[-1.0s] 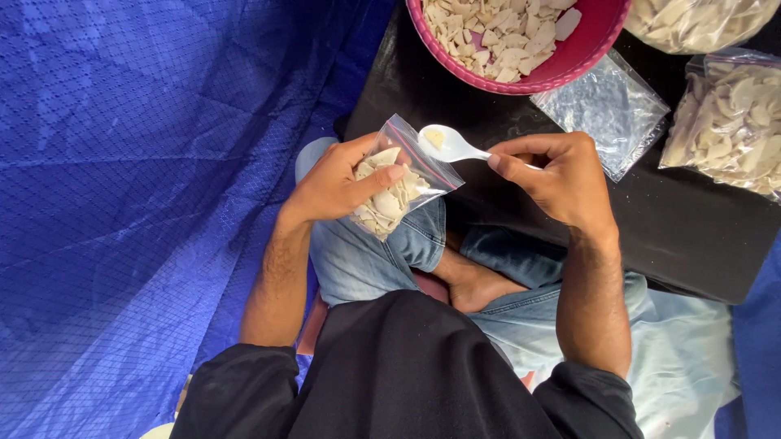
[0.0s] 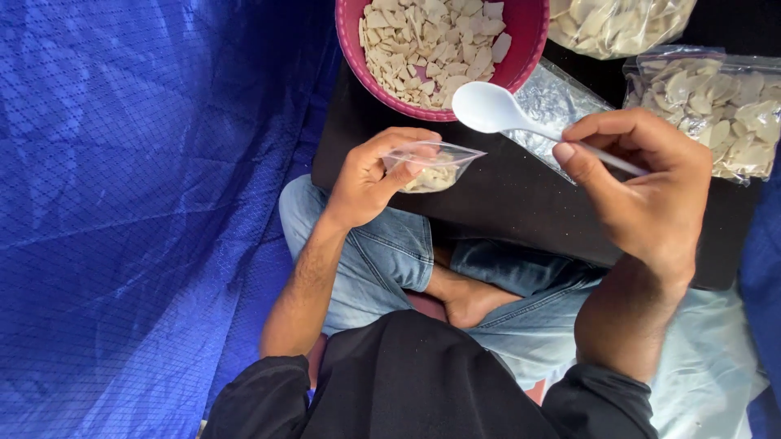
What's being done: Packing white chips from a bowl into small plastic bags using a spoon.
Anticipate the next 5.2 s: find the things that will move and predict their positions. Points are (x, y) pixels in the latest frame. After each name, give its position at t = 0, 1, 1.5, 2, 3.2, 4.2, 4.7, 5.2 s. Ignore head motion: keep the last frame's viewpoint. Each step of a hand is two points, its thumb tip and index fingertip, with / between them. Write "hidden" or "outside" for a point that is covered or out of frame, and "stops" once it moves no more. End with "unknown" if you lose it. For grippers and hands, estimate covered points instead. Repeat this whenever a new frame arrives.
white plastic spoon: (537, 128) (449, 60) (457, 63) (449, 68) (440, 27) (442, 41) (438, 46) (436, 61)
small zip bag of white chips: (430, 168) (366, 100) (354, 113) (351, 112) (354, 104) stops
left hand: (421, 171)/(430, 154) (359, 123)/(363, 107) (382, 150)/(374, 137) (379, 158)/(365, 145) (372, 137)/(365, 119) (375, 144)/(366, 129) stops
right hand: (561, 155)/(574, 136) (462, 50)/(453, 35) (473, 57)/(460, 42) (465, 61)/(451, 50) (455, 18)/(465, 5) outside (449, 12)/(458, 11) (456, 21)/(467, 22)

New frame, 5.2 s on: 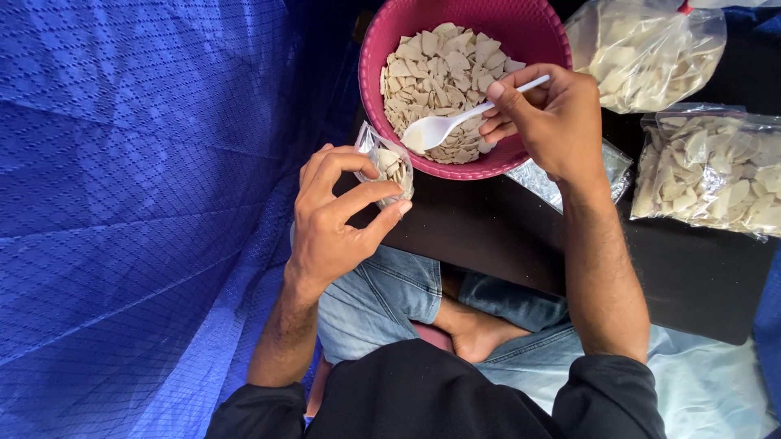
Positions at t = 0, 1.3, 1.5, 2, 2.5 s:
white plastic spoon: (466, 115) (503, 158) (509, 138) stops
small zip bag of white chips: (387, 167) (454, 246) (512, 278) (552, 247) (572, 236)
left hand: (404, 207)/(397, 192) (421, 238)/(421, 234) (485, 254)/(486, 253) (540, 285)/(532, 234) (550, 282)/(563, 225)
right hand: (494, 93)/(504, 94) (492, 251)/(537, 184) (532, 268)/(535, 248) (594, 259)/(588, 243) (579, 279)/(608, 242)

